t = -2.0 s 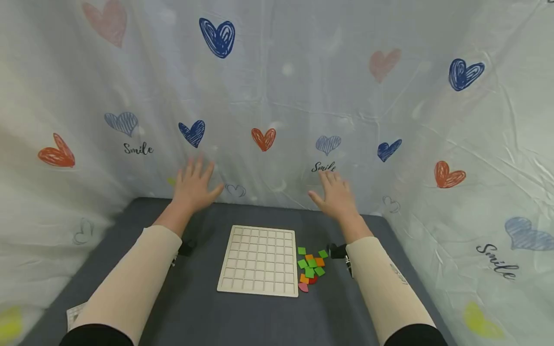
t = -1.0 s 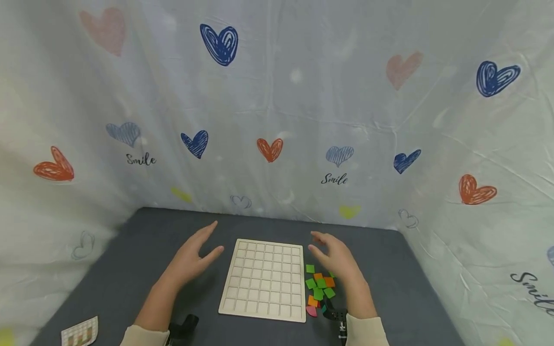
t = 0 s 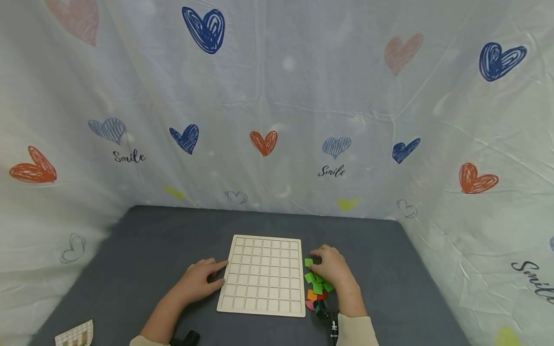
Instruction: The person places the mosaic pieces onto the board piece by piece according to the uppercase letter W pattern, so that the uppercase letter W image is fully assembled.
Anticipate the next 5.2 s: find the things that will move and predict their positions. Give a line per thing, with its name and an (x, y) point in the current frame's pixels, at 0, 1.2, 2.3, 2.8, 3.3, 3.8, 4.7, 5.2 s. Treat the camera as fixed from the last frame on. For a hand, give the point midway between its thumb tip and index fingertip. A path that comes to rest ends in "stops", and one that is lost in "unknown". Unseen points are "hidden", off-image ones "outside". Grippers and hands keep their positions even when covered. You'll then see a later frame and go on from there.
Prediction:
green square tile: (308, 262) (292, 255) (283, 263) stops
right hand: (307, 261) (291, 257) (282, 265) (284, 266) (295, 260) (316, 259) (316, 271) (317, 265)

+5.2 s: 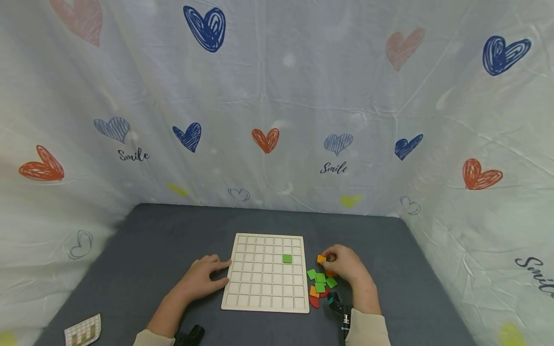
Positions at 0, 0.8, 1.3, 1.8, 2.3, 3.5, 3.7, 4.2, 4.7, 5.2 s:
orange square tile: (321, 259) (305, 254) (291, 264) (288, 272) stops
right hand: (319, 261) (303, 257) (290, 267) (284, 274) (285, 272) (308, 256) (318, 254) (335, 257) (333, 263) (331, 265)

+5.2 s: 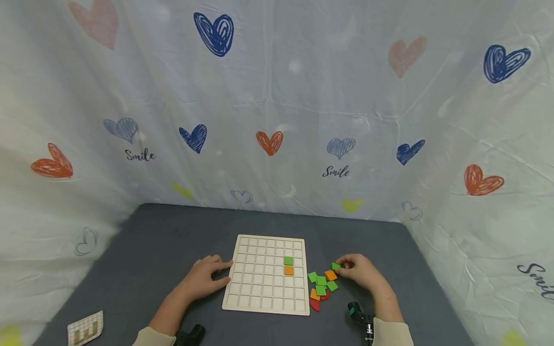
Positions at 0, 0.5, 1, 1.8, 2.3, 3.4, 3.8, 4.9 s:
green square tile: (336, 266) (323, 254) (300, 260) (288, 285) (288, 281) stops
red quarter-circle tile: (325, 297) (325, 297) (325, 297) (325, 297) (325, 297) (325, 297) (323, 297) (303, 281)
right hand: (332, 268) (319, 258) (297, 265) (286, 289) (287, 285) (320, 290) (322, 299) (302, 284)

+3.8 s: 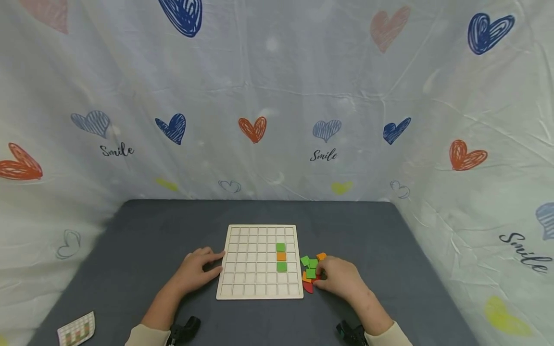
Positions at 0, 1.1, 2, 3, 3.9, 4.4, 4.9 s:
red quarter-circle tile: (315, 282) (295, 267) (281, 281) stops
green square tile: (313, 263) (313, 263) (313, 263) (313, 263) (313, 263) (312, 261) (303, 256)
right hand: (314, 284) (293, 271) (279, 284) (279, 277) (312, 262) (311, 264) (302, 259)

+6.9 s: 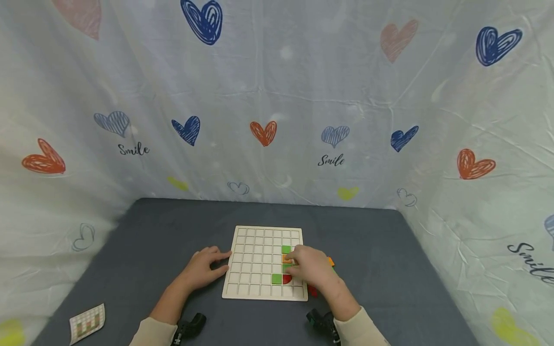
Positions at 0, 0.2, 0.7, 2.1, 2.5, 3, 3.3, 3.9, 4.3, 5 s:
orange square tile: (331, 261) (330, 261) (327, 261) (292, 247) (268, 275) (266, 282) (265, 278) stops
green square tile: (313, 275) (313, 275) (313, 275) (313, 275) (313, 275) (313, 275) (313, 275) (313, 275) (312, 274) (296, 260)
right hand: (283, 267) (294, 258) (325, 259) (292, 251) (268, 276) (266, 285) (270, 286) (306, 275) (312, 278) (296, 264)

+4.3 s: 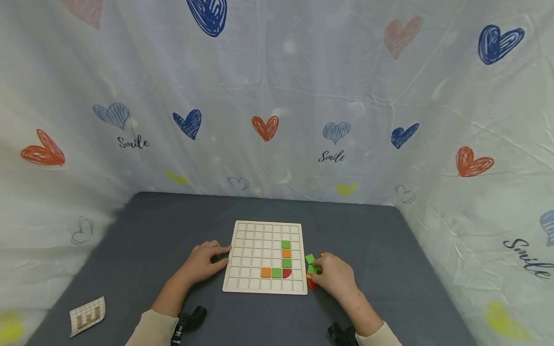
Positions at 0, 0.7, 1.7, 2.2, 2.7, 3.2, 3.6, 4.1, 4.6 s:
green square tile: (313, 269) (297, 255) (265, 262) stops
orange square tile: (325, 255) (325, 255) (325, 255) (325, 255) (325, 254) (325, 254) (326, 252) (314, 244) (281, 248)
right hand: (312, 272) (297, 259) (272, 265) (265, 261) (304, 252) (324, 256) (325, 255) (311, 247) (279, 251)

